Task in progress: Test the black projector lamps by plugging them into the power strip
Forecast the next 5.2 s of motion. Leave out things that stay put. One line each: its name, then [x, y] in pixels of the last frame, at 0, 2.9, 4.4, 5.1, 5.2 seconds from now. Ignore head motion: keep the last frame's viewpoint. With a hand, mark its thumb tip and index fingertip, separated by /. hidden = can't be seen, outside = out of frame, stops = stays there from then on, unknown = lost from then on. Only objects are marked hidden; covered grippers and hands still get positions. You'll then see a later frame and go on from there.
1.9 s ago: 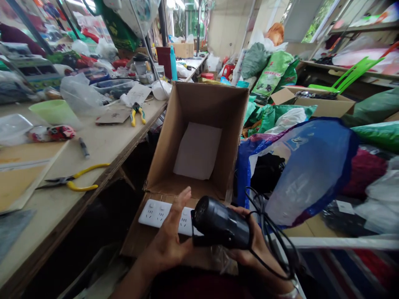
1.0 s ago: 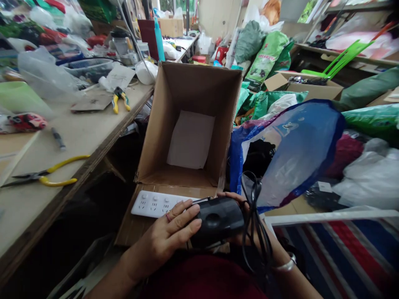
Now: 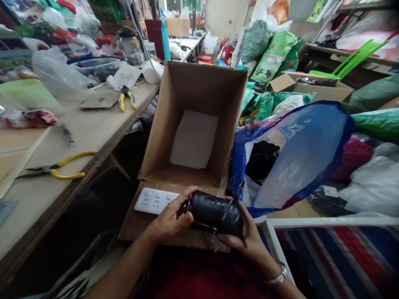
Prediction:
black projector lamp: hidden [269, 153] [237, 210] [207, 189] [200, 185]
right hand: [221, 230]/[227, 201] [301, 158]/[306, 165] [241, 179]/[227, 177] [233, 205]/[229, 197] [240, 201]/[236, 194]

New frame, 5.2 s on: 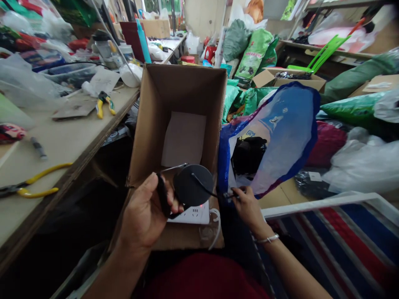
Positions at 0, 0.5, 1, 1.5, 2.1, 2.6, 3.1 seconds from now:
black projector lamp: [192, 185] [156, 183] [161, 180] [169, 176] [176, 180] [187, 192] [173, 194]
left hand: [156, 173]/[163, 185] [113, 177]/[125, 185] [126, 175]/[136, 187] [136, 169]/[145, 183] [146, 172]/[154, 186] [159, 186]/[163, 202] unknown
right hand: [233, 196]/[229, 190] [204, 204]/[198, 203] [204, 215]/[199, 219] [199, 216]/[194, 210] [198, 211]/[195, 212] [199, 211]/[197, 213] [199, 205]/[199, 207]

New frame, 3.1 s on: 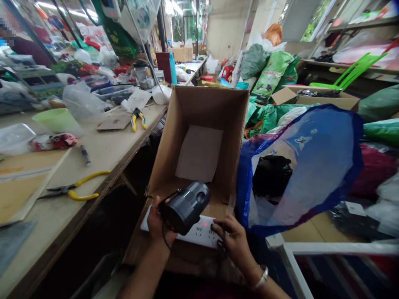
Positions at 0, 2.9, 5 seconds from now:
black projector lamp: [186, 208] [217, 225] hidden
right hand: [213, 225]/[212, 226] [236, 238]/[224, 227] unknown

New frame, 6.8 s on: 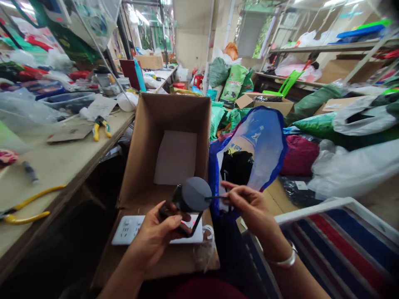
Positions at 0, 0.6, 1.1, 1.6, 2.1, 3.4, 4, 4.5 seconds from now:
black projector lamp: [192, 196] [175, 188] [145, 185] [153, 189] [159, 192] [192, 207] [201, 219] [201, 221]
left hand: [183, 214]/[175, 211] [158, 216]/[152, 213] [131, 214]/[127, 210] [143, 214]/[138, 210] [154, 209]/[151, 199] [182, 240]/[190, 231] [199, 253]/[190, 210] [180, 251]/[180, 216]
right hand: [244, 185]/[234, 184] [226, 204]/[223, 204] [200, 218]/[197, 221] [199, 234]/[192, 235] [192, 232]/[191, 234] [209, 226]/[209, 198] [214, 238]/[208, 207] [218, 242]/[212, 207]

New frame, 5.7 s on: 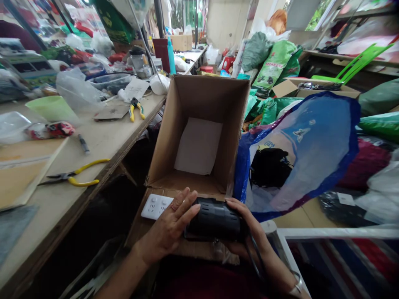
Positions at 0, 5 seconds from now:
right hand: [227, 238]/[229, 205] outside

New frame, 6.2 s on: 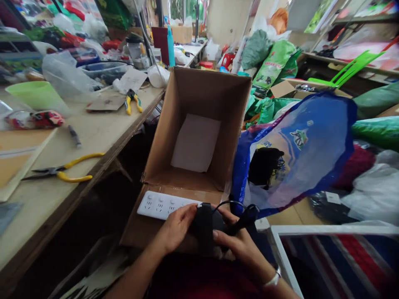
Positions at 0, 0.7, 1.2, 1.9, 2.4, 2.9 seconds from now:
black projector lamp: [209, 224] [209, 228] [194, 195] [190, 183] [188, 180] [192, 188]
left hand: [199, 207]/[203, 205] [192, 235]/[190, 218] [178, 213]/[168, 204] [172, 206]/[164, 197] [173, 203]/[166, 194] [180, 200]/[173, 184]
right hand: [213, 232]/[211, 207] [220, 228]/[215, 209] [227, 234]/[222, 223] [216, 210]/[215, 210] [211, 218]/[207, 221] [206, 218]/[205, 219]

